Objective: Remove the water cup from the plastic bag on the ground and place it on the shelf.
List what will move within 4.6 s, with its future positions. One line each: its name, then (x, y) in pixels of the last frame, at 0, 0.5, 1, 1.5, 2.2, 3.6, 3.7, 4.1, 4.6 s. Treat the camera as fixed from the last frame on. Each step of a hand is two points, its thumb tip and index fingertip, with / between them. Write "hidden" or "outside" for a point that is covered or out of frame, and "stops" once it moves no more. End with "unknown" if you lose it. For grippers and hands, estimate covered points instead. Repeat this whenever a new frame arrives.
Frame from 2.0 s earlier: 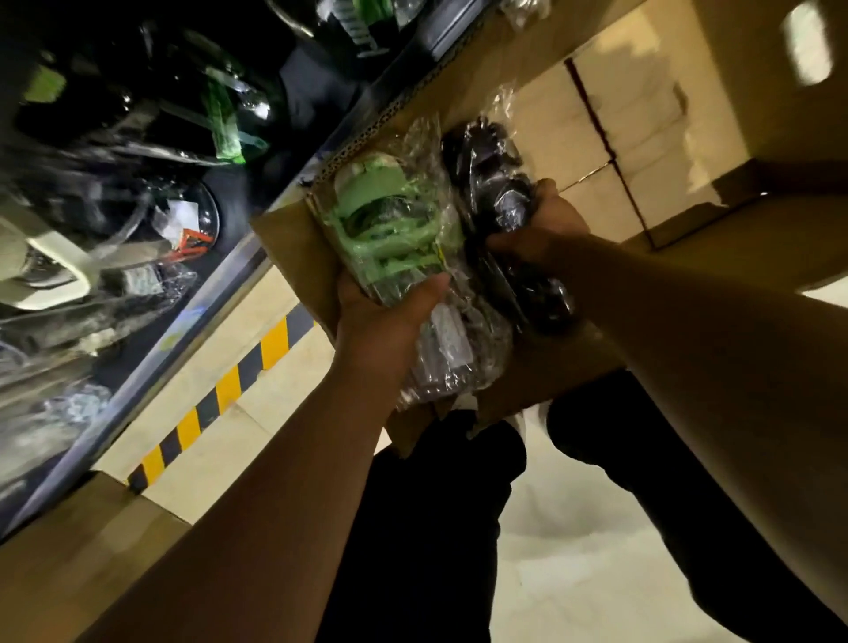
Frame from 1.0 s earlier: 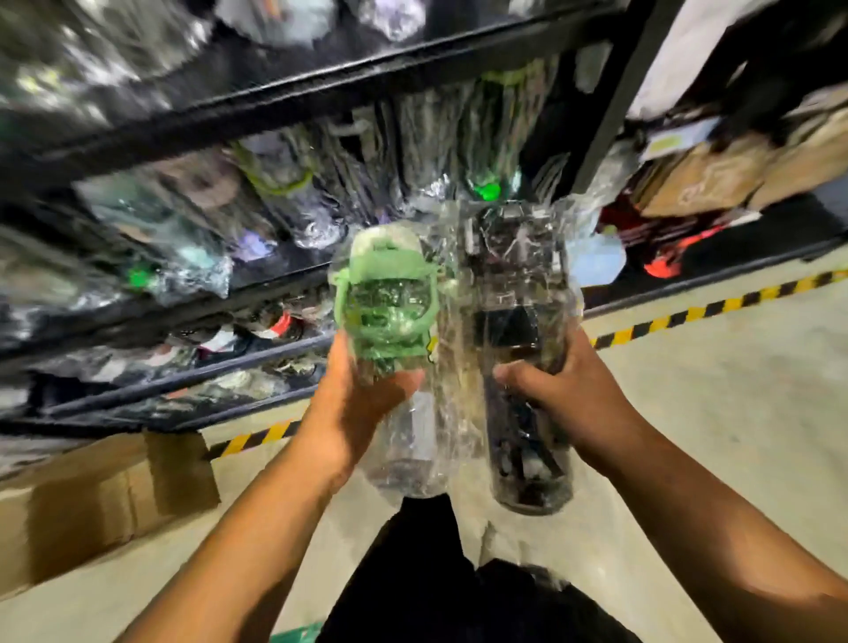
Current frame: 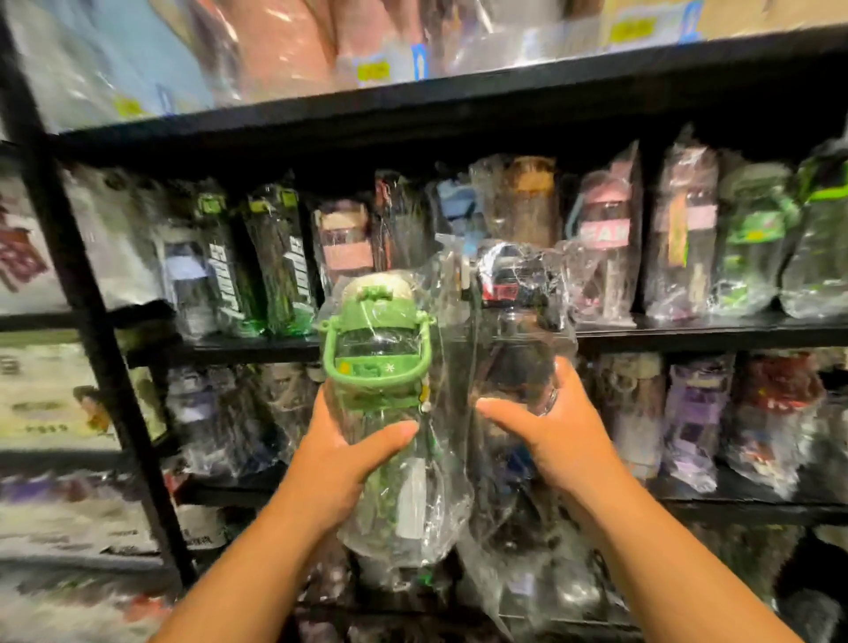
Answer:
short green bottle with cream dome lid and rabbit charm: (388, 414) (322, 283) (318, 272) (308, 281) (293, 281) (308, 259) (309, 261) (310, 267) (318, 265)
smoky black bottle in plastic wrap: (517, 391) (458, 251) (414, 249) (408, 249) (395, 253) (385, 246) stops
left hand: (418, 430)/(369, 365) (363, 298)/(320, 257) (346, 285)/(306, 256) (335, 298)/(311, 267) (322, 298)/(307, 269) (291, 278)/(263, 262) (297, 292)/(256, 274) (310, 303)/(263, 277) (305, 303)/(257, 280)
right hand: (475, 404)/(527, 341) (420, 240)/(484, 198) (388, 255)/(441, 225) (387, 294)/(433, 255) (378, 291)/(413, 285) (316, 302)/(346, 263) (315, 300)/(347, 265) (314, 303)/(349, 270) (317, 300)/(354, 272)

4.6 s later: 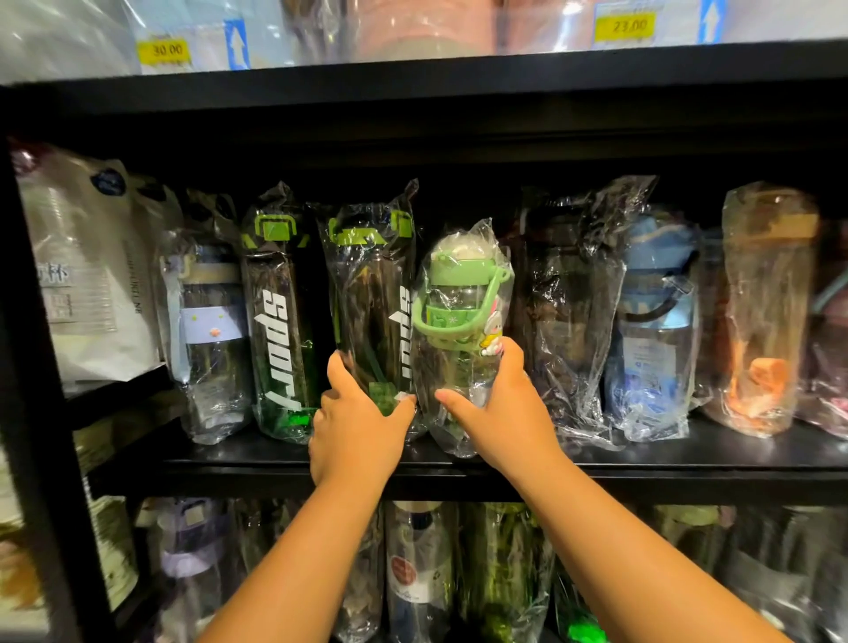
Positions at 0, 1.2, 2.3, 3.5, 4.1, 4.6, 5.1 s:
left hand: (408, 391)/(329, 349) (453, 529)/(397, 448) outside outside outside outside outside
right hand: (438, 391)/(489, 344) (501, 538)/(541, 470) outside outside outside outside outside

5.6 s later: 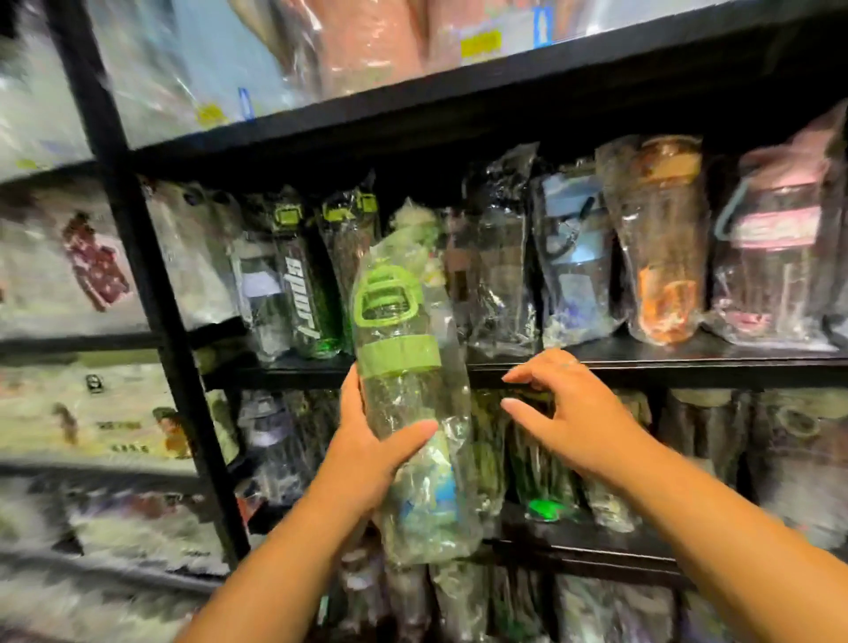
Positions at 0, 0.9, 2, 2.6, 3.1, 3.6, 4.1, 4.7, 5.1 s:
tall green bottle with green band and loop lid: (411, 404) (345, 275) (358, 272) stops
left hand: (442, 430)/(374, 354) (367, 299)/(295, 251) (378, 338)/(354, 323) (379, 326)/(362, 315) (289, 326)/(263, 314) (290, 325)/(242, 300) (277, 328)/(238, 301) (311, 325)/(271, 294) (324, 322)/(281, 295)
right hand: (503, 407)/(503, 387) (425, 364)/(450, 368) (426, 362)/(451, 370) (426, 362)/(450, 371) (350, 351)/(354, 343) (296, 349)/(308, 338) (310, 353)/(315, 352) (346, 320)/(368, 303) (349, 321)/(366, 310)

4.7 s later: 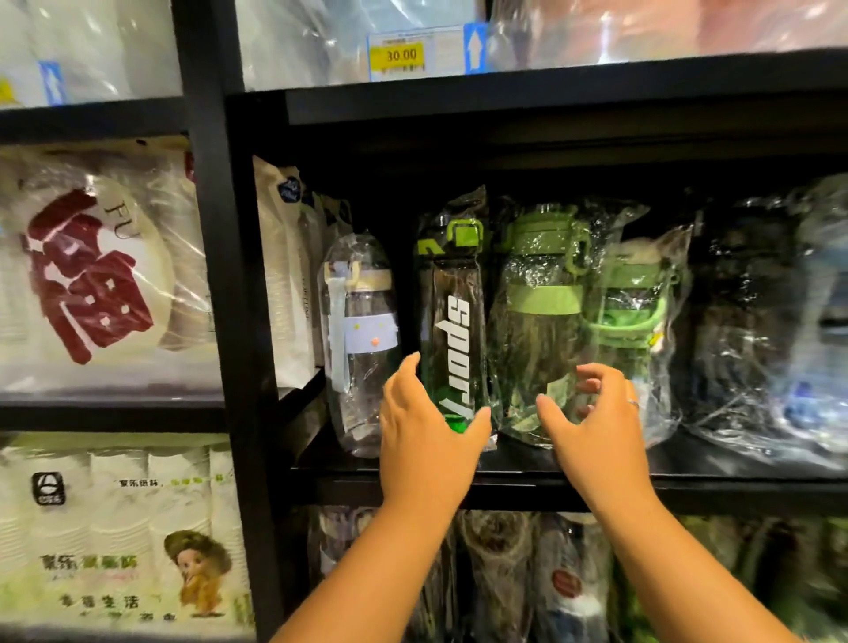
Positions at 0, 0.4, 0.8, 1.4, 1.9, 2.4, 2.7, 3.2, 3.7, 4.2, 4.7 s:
short green bottle with cream dome lid and rabbit charm: (633, 338) (633, 338) (633, 338) (623, 336) (672, 347) (654, 346) (636, 343) (630, 350) stops
smoky black bottle in plastic wrap: (742, 325) (742, 325) (742, 325) (742, 325) (742, 325) (742, 325) (742, 325) (742, 325) (745, 316) (711, 318) (741, 320)
blue bottle with black handle: (822, 318) (822, 318) (822, 318) (822, 318) (822, 318) (822, 318) (822, 318) (822, 318) (829, 327) (795, 329) (843, 337)
left hand: (487, 403)/(411, 350) (482, 394)/(405, 348) (491, 403)/(415, 349) (595, 399)/(512, 337) (595, 382)/(502, 332) (582, 380)/(500, 333) (592, 392)/(507, 338) (781, 474)/(721, 403) (839, 398)/(711, 339) (766, 373)/(659, 337) (798, 390)/(686, 338)
right hand: (538, 397)/(572, 372) (553, 401)/(577, 384) (603, 389)/(637, 361) (598, 385)/(662, 341) (640, 403)/(695, 355) (635, 404)/(685, 349) (621, 397)/(666, 347) (808, 433)/(812, 405) (821, 394)/outside (791, 386)/outside (836, 402)/outside

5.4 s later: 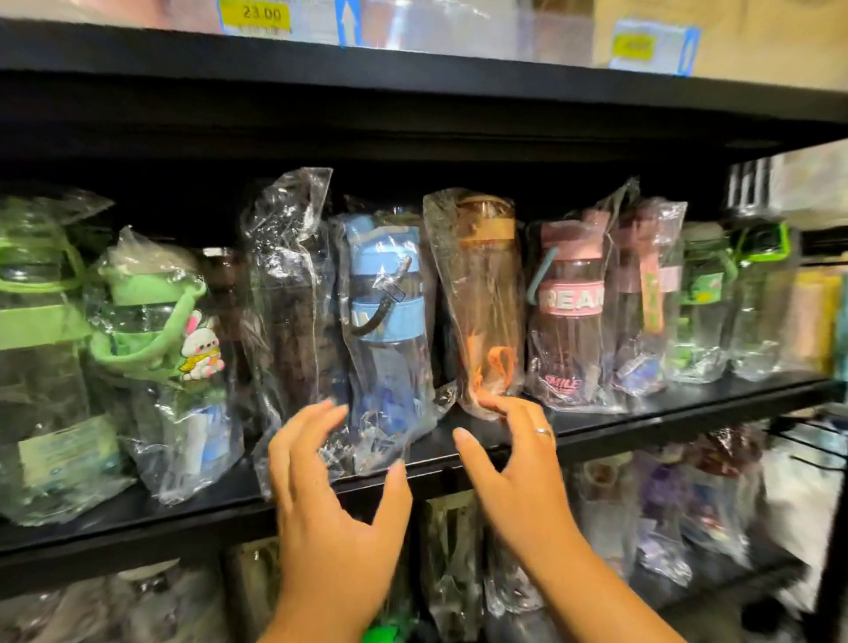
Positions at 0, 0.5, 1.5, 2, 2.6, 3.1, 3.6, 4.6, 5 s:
amber bottle with orange strap: (486, 305) (485, 304) (517, 307) (537, 307) stops
pink DREAM bottle: (571, 312) (572, 311) (549, 316) stops
pink bottle with KEEP strap: (648, 298) (648, 298) (648, 298) (648, 298) (634, 291) (630, 293) (626, 293) (619, 293) (646, 381)
green bottle with cactus print band: (702, 302) (702, 302) (702, 302) (702, 302) (702, 302) (687, 300) (668, 302) (649, 308) (638, 316)
left hand: (420, 461)/(367, 395) (523, 355)/(436, 331) (559, 378)/(464, 341) (747, 372)/(667, 310) (675, 343)/(592, 317) (672, 348)/(599, 323) (672, 348)/(602, 324) (677, 347)/(600, 319) (721, 369)/(628, 320)
right hand: (465, 425)/(484, 390) (555, 375)/(615, 316) (619, 386)/(618, 336) (742, 347)/(789, 316) (743, 339)/(791, 306) (693, 337)/(732, 305) (692, 328)/(727, 308) (730, 325)/(737, 332) (749, 374)/(768, 346)

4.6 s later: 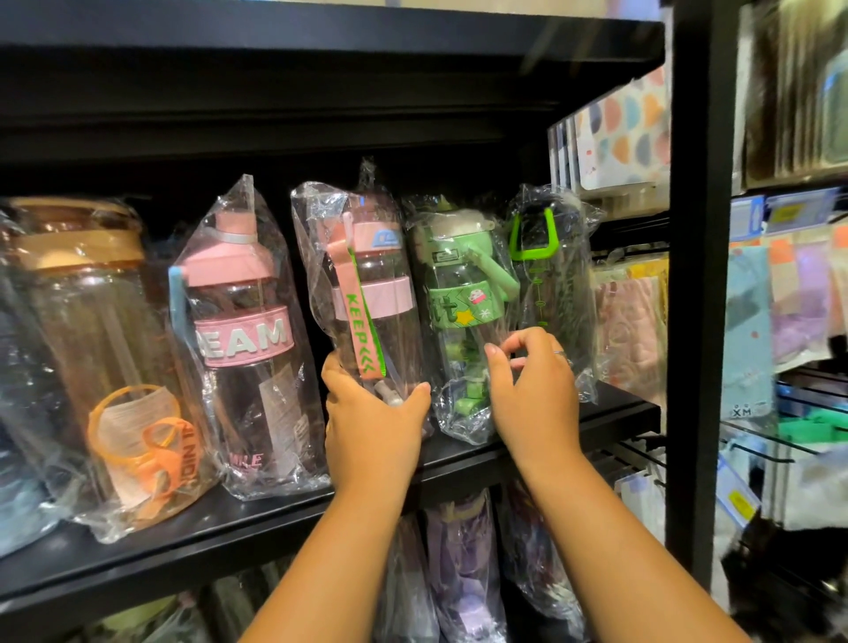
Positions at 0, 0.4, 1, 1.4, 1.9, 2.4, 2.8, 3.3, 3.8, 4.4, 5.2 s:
pink bottle with KEEP strap: (371, 312) (387, 430) (387, 430) (387, 430) (387, 430) (387, 430) (387, 430) (387, 430) hidden hidden hidden
clear bottle with red lid and handle: (545, 531) (545, 531) (545, 531) (550, 514) (573, 525) (573, 525) (573, 525) (573, 525) (573, 525) (573, 525) hidden
purple bottle in plastic wrap: (464, 567) (464, 567) (464, 567) (464, 567) (464, 567) (460, 537) (467, 544) (476, 558) (476, 558) (476, 558) hidden
clear bottle with beige lid and ring loop: hidden hidden (382, 577) (382, 577) (382, 577) (376, 559) (364, 574) (359, 589) (359, 589) (359, 589) hidden
clear bottle with beige rim lid: hidden hidden (261, 615) (261, 615) (261, 615) (261, 615) (261, 615) (261, 615) (273, 602) (268, 623) outside
clear bottle with pale green lid and pink strap: hidden hidden outside outside outside outside outside outside (174, 637) outside outside
left hand: (426, 380)/(331, 349) (450, 414)/(324, 356) (524, 642)/(441, 581) outside/(443, 600) outside (428, 638)/(373, 633) outside/(362, 640) outside outside outside outside
right hand: (493, 345)/(503, 353) (493, 416)/(535, 370) (529, 583)/(589, 534) (522, 574)/(575, 536) outside/(576, 614) (443, 611)/(484, 583) (448, 619)/(494, 568) outside outside/(330, 639) outside outside

